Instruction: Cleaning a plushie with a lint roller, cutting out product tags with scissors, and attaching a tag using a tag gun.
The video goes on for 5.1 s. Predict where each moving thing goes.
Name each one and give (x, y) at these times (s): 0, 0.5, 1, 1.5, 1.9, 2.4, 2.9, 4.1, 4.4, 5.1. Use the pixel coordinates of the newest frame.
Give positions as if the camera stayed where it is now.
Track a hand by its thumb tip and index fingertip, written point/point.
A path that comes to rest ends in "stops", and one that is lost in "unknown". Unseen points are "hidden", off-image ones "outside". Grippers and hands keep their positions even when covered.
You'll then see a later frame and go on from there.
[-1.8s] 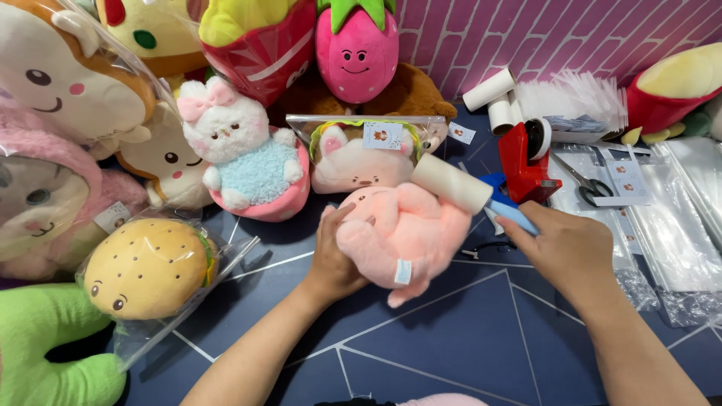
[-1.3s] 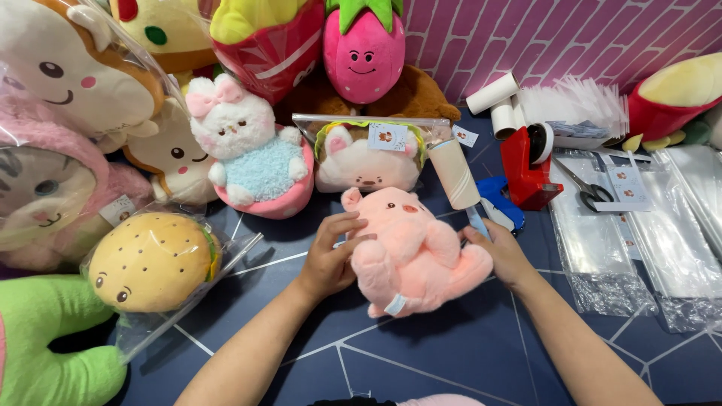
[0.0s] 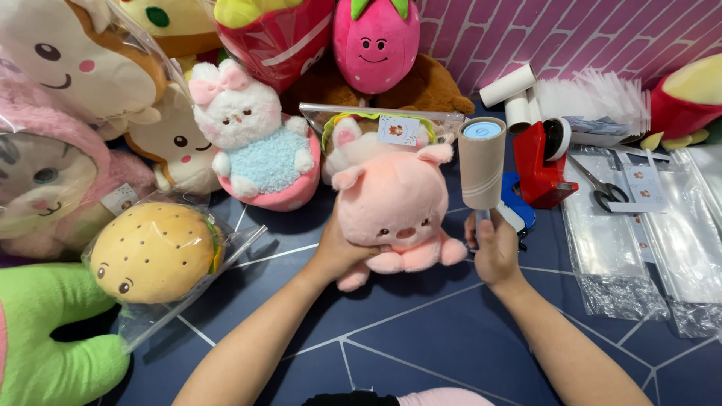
lint roller with blue handle: (482, 174) (451, 171) (446, 191) (444, 185) (445, 198) (475, 192) (487, 180) (380, 246) (441, 194) (416, 217)
left hand: (395, 251)/(354, 181) (410, 244)/(366, 176) (405, 238)/(357, 173) (392, 239)/(351, 169) (389, 246)/(347, 174) (379, 251)/(337, 185) (389, 241)/(346, 177) (374, 239)/(355, 175) (378, 256)/(360, 180) (371, 240)/(362, 184)
right hand: (487, 217)/(468, 231) (469, 211)/(471, 216) (470, 229)/(468, 232) (466, 225)/(468, 227) (459, 242)/(464, 223) (488, 244)/(490, 223) (502, 244)/(516, 219) (430, 289)/(413, 266) (472, 250)/(469, 226) (449, 260)/(447, 243)

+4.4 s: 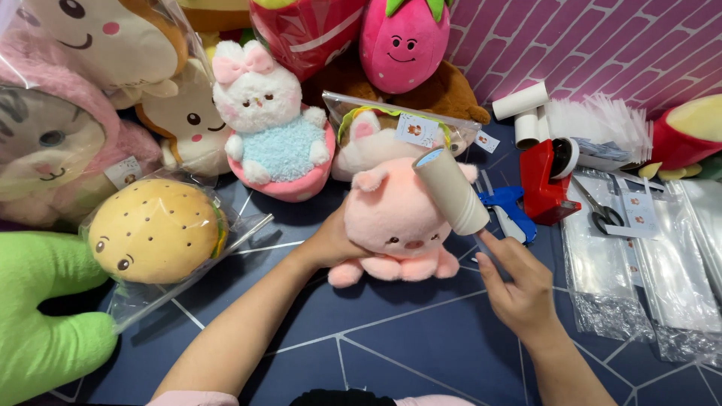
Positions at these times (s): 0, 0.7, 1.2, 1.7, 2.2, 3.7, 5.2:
pink pig plushie: (397, 221) (392, 206) (393, 206) (393, 205) (394, 207) stops
lint roller with blue handle: (456, 198) (427, 219) (417, 230) (405, 244) (405, 244) (439, 197) (371, 249)
left hand: (390, 254)/(375, 176) (381, 238)/(375, 182) (358, 219)/(364, 189) (354, 208)/(364, 183) (357, 207)/(371, 192) (357, 209)/(372, 188) (347, 188)/(362, 176)
right hand: (482, 257)/(481, 233) (456, 265)/(456, 248) (457, 266)/(450, 250) (450, 272)/(441, 258) (454, 271)/(443, 256) (482, 243)/(473, 222) (429, 282)/(416, 261)

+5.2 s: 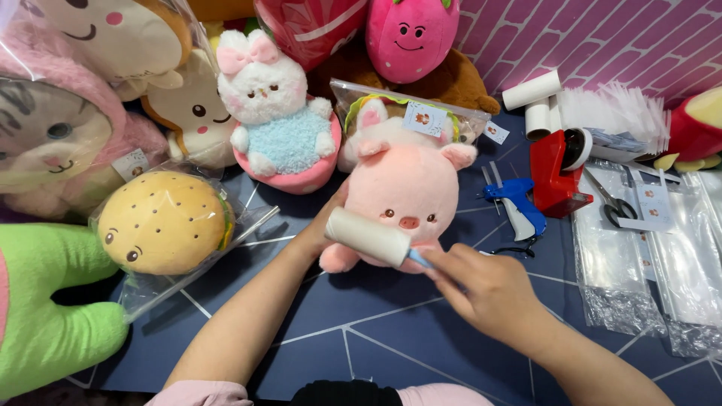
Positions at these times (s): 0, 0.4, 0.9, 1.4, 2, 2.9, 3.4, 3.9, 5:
pink pig plushie: (400, 203) (390, 202) (391, 204) (388, 201) (392, 201) (391, 200) (384, 209) (369, 193) (381, 187)
lint roller with blue handle: (377, 241) (448, 202) (441, 214) (440, 232) (409, 252) (507, 237) (446, 247) (450, 253) (403, 283)
left hand: (353, 180)/(368, 168) (335, 179)/(360, 177) (355, 210)/(367, 170) (345, 192)/(363, 175) (340, 183)/(362, 173) (361, 213)/(360, 159) (344, 240)/(330, 176) (331, 215)/(338, 175) (339, 210)/(337, 177)
right hand: (435, 275)/(422, 253) (471, 234)/(468, 238) (463, 239)/(462, 237) (465, 251)/(472, 253) (452, 269)/(471, 274) (521, 286)/(503, 295) (453, 296)/(439, 296) (466, 302)/(455, 299) (436, 322)/(428, 312)

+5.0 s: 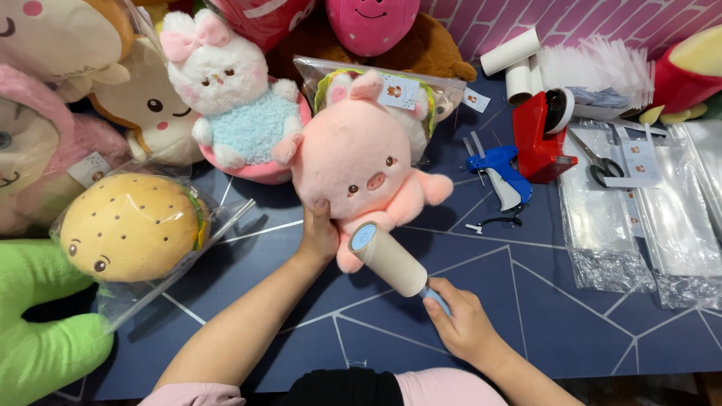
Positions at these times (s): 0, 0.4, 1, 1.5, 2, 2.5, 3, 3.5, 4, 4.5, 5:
pink pig plushie: (361, 169) (368, 171) (373, 171) (377, 175) (379, 178) (373, 171) (393, 185) (390, 182) (399, 183) (399, 199) (408, 194)
lint roller with blue handle: (394, 265) (437, 230) (463, 247) (430, 257) (415, 269) (479, 204) (483, 213) (401, 254) (417, 247) (471, 184) (413, 248)
left hand: (319, 198)/(315, 163) (343, 204)/(308, 151) (321, 191)/(348, 169) (317, 187)/(356, 170) (323, 192)/(351, 179) (328, 183)/(346, 161) (381, 227)/(341, 163) (327, 182)/(336, 160) (326, 181)/(343, 162) (391, 233)/(361, 166) (381, 221)/(367, 173)
right hand: (429, 301)/(421, 291) (458, 275)/(460, 259) (478, 288)/(482, 268) (458, 283)/(457, 264) (450, 286)/(444, 271) (492, 244)/(493, 236) (504, 249)/(506, 235) (445, 269)/(442, 252) (456, 266)/(454, 249) (505, 229)/(510, 217) (477, 271)/(481, 245)

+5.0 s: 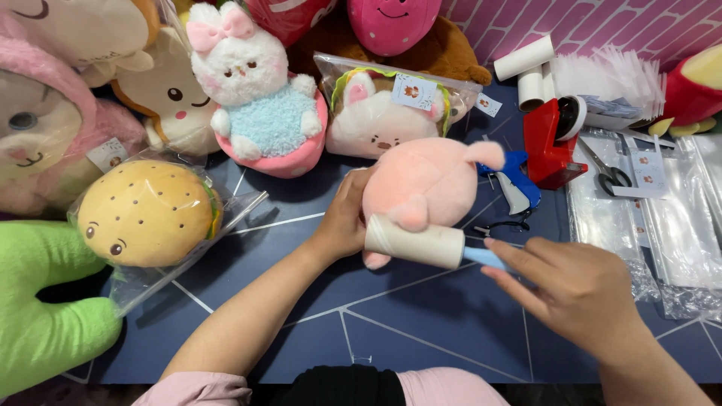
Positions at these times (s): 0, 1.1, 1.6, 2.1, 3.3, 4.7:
pink pig plushie: (420, 192) (402, 193) (395, 200) (390, 190) (397, 198) (397, 175)
lint roller with blue handle: (424, 245) (528, 160) (479, 135) (449, 133) (502, 125) (539, 135)
left hand: (391, 217)/(380, 169) (375, 218)/(376, 162) (361, 214)/(365, 168) (358, 212)/(361, 165) (364, 204)/(359, 159) (358, 198)/(344, 157)
right hand: (488, 269)/(492, 244) (554, 209)/(557, 197) (515, 173)/(511, 172) (484, 176)/(493, 165) (525, 173)/(512, 186) (569, 183)/(578, 176)

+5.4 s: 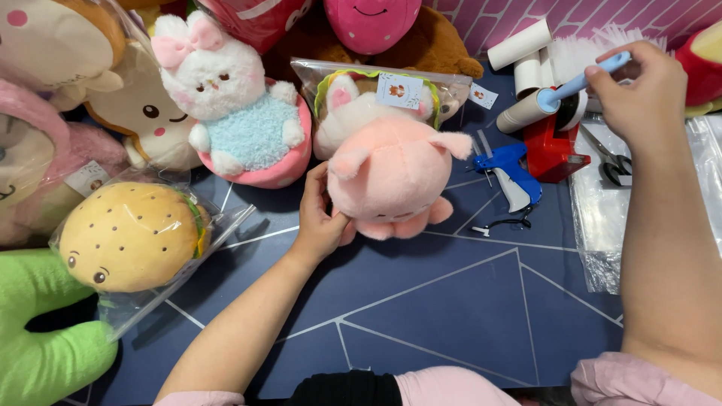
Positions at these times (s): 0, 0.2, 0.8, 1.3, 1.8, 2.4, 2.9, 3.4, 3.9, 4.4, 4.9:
pink pig plushie: (391, 178) (391, 178) (390, 178) (388, 176) (390, 181) (396, 199) stops
sheet of printed product tags: (661, 160) (661, 160) (661, 160) (661, 160) (661, 160) (654, 161) (697, 161) (548, 283) (467, 333) (458, 349) (436, 336)
black-handled scissors: (609, 160) (609, 160) (609, 160) (609, 160) (609, 160) (609, 160) (609, 160) (609, 160) (609, 160) (606, 157) (641, 147)
left hand: (351, 206)/(334, 165) (352, 206)/(334, 165) (349, 206)/(334, 168) (347, 201)/(331, 171) (339, 203)/(324, 173) (335, 258)/(321, 186) (308, 242)/(291, 171) (412, 318)/(409, 315) (408, 286)/(413, 286) (403, 295)/(409, 293) (397, 281)/(391, 282)
right hand: (592, 67)/(599, 66) (578, 46)/(582, 55) (586, 69)/(591, 58) (652, 171)/(645, 178) (571, 211)/(562, 213) (648, 173)/(679, 174) (721, 178)/(713, 176) (569, 252)/(582, 237) (522, 236)/(522, 224) (612, 169)/(620, 162) (646, 170)/(651, 170)

